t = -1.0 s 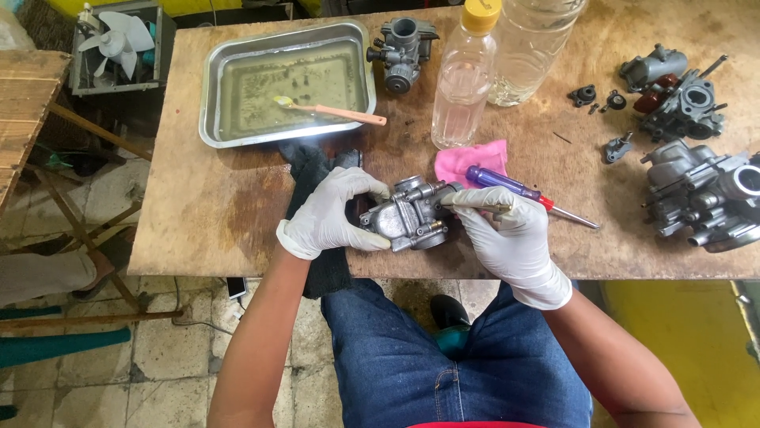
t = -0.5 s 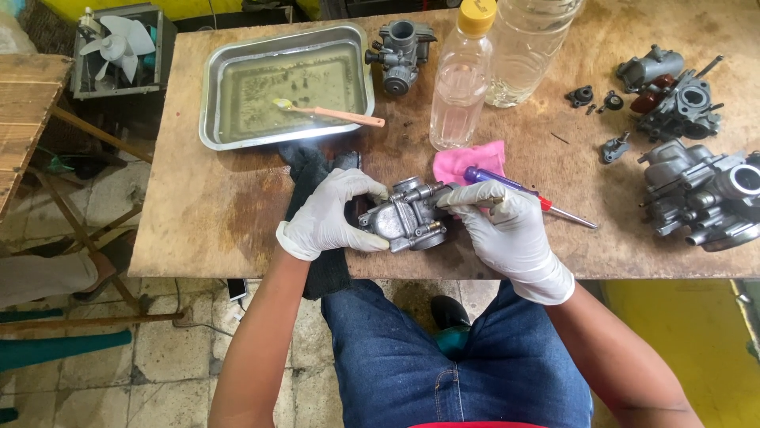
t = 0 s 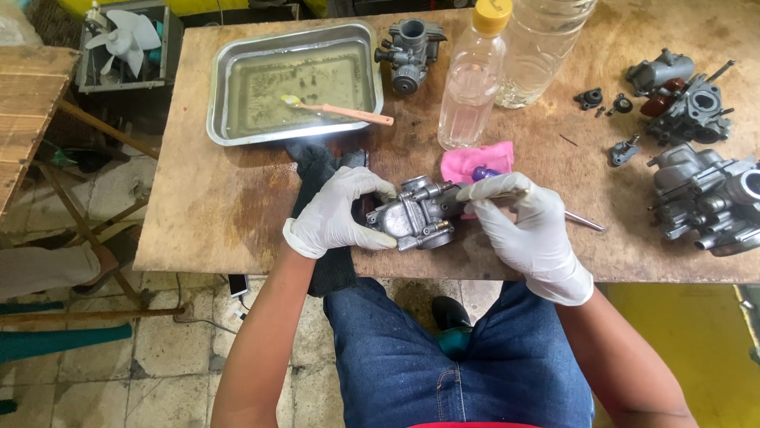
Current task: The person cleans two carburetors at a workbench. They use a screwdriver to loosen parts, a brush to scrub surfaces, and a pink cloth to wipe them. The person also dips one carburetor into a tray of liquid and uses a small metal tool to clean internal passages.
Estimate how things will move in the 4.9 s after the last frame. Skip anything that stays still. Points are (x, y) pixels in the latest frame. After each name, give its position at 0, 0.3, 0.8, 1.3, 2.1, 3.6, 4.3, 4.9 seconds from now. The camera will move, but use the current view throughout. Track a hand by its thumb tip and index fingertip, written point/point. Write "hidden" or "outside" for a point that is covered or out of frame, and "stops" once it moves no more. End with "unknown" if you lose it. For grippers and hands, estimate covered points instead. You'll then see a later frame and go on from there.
thin brass-colored metal tool: (492, 196) (501, 210) (496, 244) (490, 280) hidden (498, 243) (480, 241) (475, 230)
left hand: (397, 250)/(397, 198) (395, 249)/(396, 198) (397, 252)/(397, 198) (396, 253)/(396, 201) (396, 257)/(392, 205) (404, 256)/(388, 207) stops
right hand: (466, 197)/(464, 194) (488, 207)/(474, 211) (444, 244)/(453, 221) (463, 243)/(451, 235) (514, 228)/(491, 214) (468, 244)/(469, 227) (450, 238)/(452, 225) (456, 226)/(451, 229)

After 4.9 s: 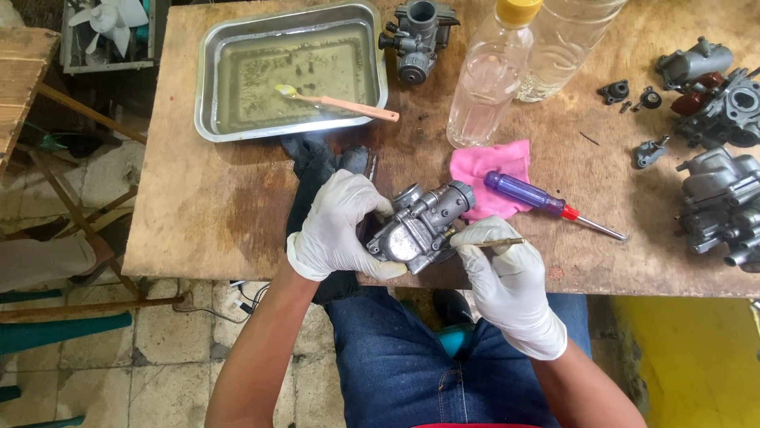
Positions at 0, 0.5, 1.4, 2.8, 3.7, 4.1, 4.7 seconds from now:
thin brass-colored metal tool: (487, 244) (484, 250) (497, 238) (490, 230) stops
right hand: (466, 239)/(461, 242) (463, 242)/(456, 245) (472, 234)/(490, 213) (460, 231)/(494, 202) (491, 216)/(503, 192) (487, 216)/(494, 198) (497, 217)/(503, 199)

